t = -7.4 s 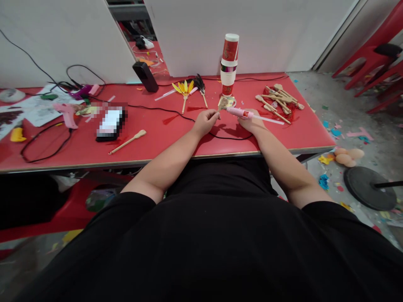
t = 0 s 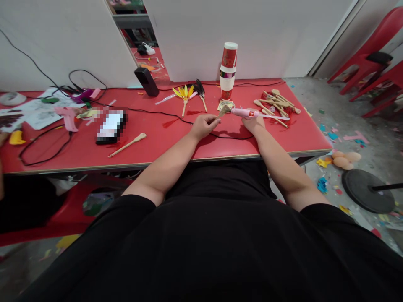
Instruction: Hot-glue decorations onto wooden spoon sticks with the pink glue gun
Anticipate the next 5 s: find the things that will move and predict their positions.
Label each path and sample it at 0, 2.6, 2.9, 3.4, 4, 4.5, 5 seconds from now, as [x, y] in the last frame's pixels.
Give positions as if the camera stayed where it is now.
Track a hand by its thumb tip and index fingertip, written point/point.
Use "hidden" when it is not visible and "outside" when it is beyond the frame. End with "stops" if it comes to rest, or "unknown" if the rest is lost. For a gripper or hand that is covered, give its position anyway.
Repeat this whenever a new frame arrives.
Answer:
wooden spoon stick: [221, 115] [219, 118] [223, 116] [221, 115] [222, 116] [219, 114] [212, 109]
left hand: [220, 120]/[219, 125] [220, 122]/[220, 127] [222, 121]/[222, 126] [221, 119]/[221, 122] [221, 120]/[220, 125] [219, 117]/[219, 122] [214, 111]/[214, 118]

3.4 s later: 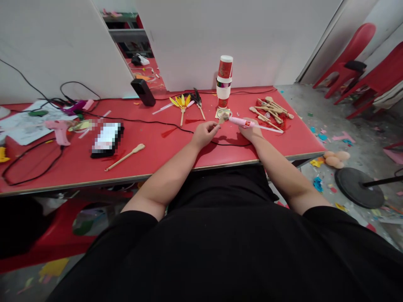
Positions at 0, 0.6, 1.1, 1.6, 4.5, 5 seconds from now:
pink hot glue gun: [242, 122] [245, 122] [241, 117] [235, 121] hidden [229, 123]
wooden spoon stick: [220, 122] [221, 124] [218, 122] [210, 117] [206, 123] [207, 124]
left hand: [220, 127]/[219, 129] [220, 128]/[219, 132] [218, 125]/[218, 130] [212, 120]/[212, 126] [206, 127]/[207, 127] [206, 127]/[207, 127]
right hand: [241, 126]/[241, 128] [243, 124]/[244, 126] [239, 118]/[241, 120] [230, 121]/[232, 125] unknown

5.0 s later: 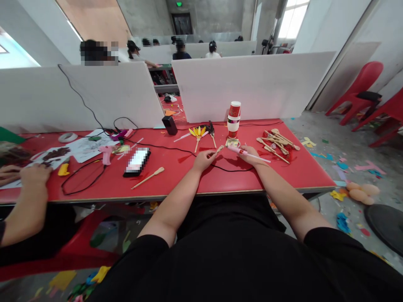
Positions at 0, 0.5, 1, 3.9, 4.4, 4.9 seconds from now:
wooden spoon stick: [218, 151] [216, 152] [216, 149] [225, 155] stops
left hand: [217, 154]/[217, 154] [215, 153]/[216, 155] [216, 153]/[216, 153] [225, 155]/[225, 161] stops

